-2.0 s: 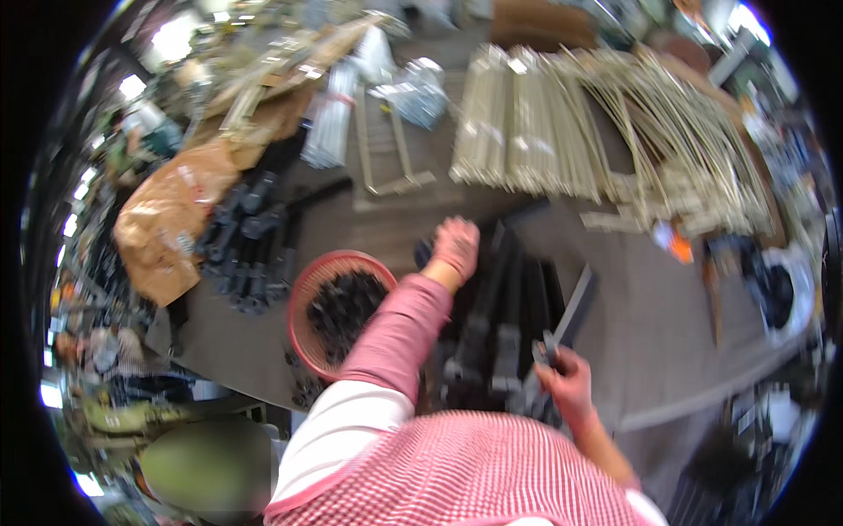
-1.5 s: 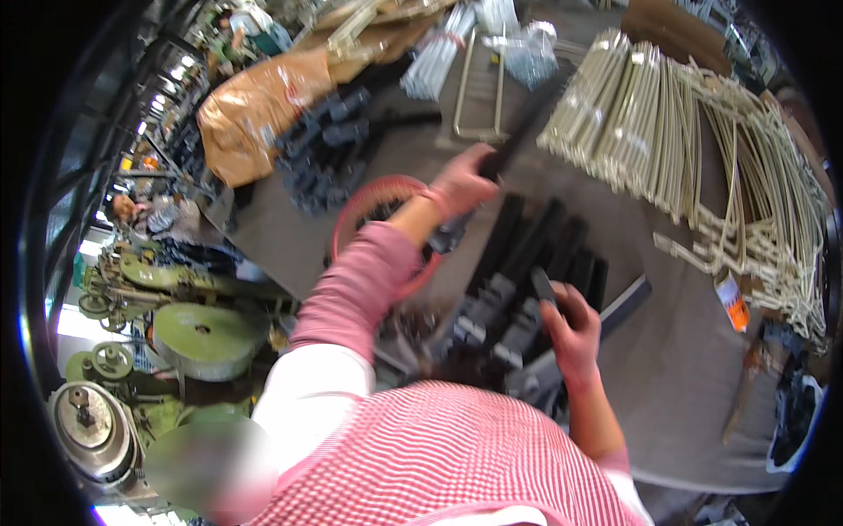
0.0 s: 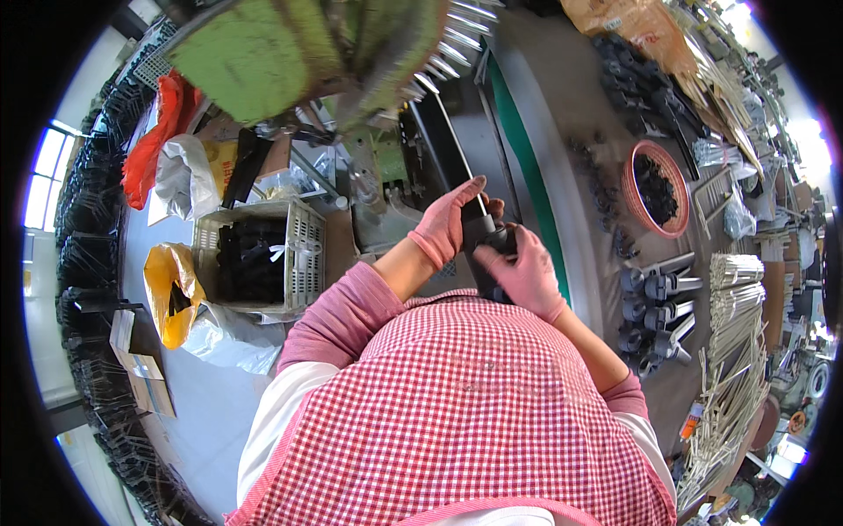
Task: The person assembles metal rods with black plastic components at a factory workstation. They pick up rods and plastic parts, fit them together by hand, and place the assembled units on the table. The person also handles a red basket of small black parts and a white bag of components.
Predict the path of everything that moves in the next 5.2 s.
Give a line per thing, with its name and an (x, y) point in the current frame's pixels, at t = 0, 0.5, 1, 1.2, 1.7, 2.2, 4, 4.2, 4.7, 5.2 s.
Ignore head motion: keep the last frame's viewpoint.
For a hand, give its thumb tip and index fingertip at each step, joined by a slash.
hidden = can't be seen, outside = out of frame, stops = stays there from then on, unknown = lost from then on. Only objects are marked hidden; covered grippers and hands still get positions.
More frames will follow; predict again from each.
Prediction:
black tube with gray plastic joint: (462, 191) (391, 165) (328, 135) (326, 143) (331, 159) (320, 170) hidden hidden hidden hidden
left hand: (479, 178)/(483, 196) (393, 149)/(411, 156) (342, 163)/(346, 146) (332, 161)/(340, 148) (312, 230)/(323, 222) (303, 248)/(316, 241) (211, 210)/(208, 206) (207, 195)/(208, 192) (233, 170)/(233, 171) (232, 173)/(234, 173)
right hand: (485, 256)/(510, 228) (426, 220)/(440, 191) (357, 153)/(362, 153) (360, 172)/(375, 159) (367, 187)/(383, 156) (353, 199)/(375, 160) (433, 208)/(430, 207) (424, 230)/(425, 229) (424, 264)/(427, 268) (427, 264)/(431, 270)

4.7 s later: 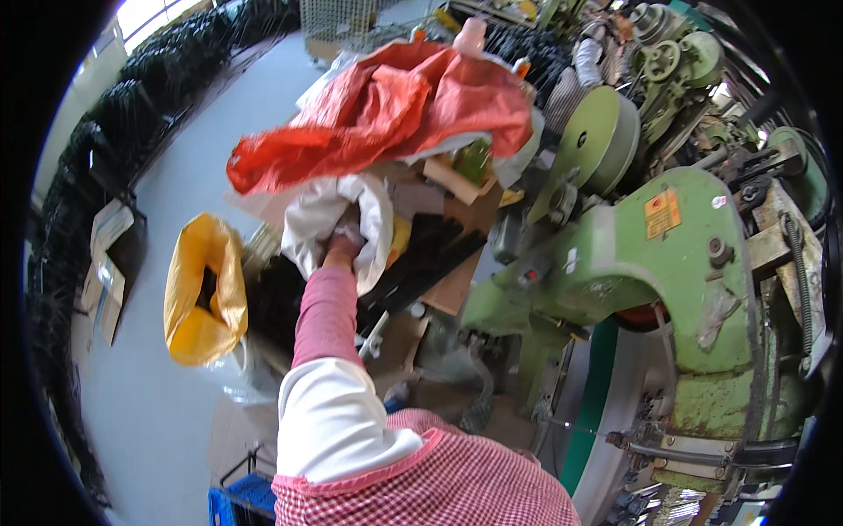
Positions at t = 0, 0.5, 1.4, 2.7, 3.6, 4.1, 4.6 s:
left hand: (363, 229)/(359, 225) (361, 232)/(359, 229) (358, 214)/(365, 206) outside unknown
right hand: (514, 454)/(511, 455) (514, 452)/(509, 454) (497, 435)/(491, 433) (488, 417)/(485, 413) (559, 514)/(557, 515) outside (502, 463)/(502, 469)

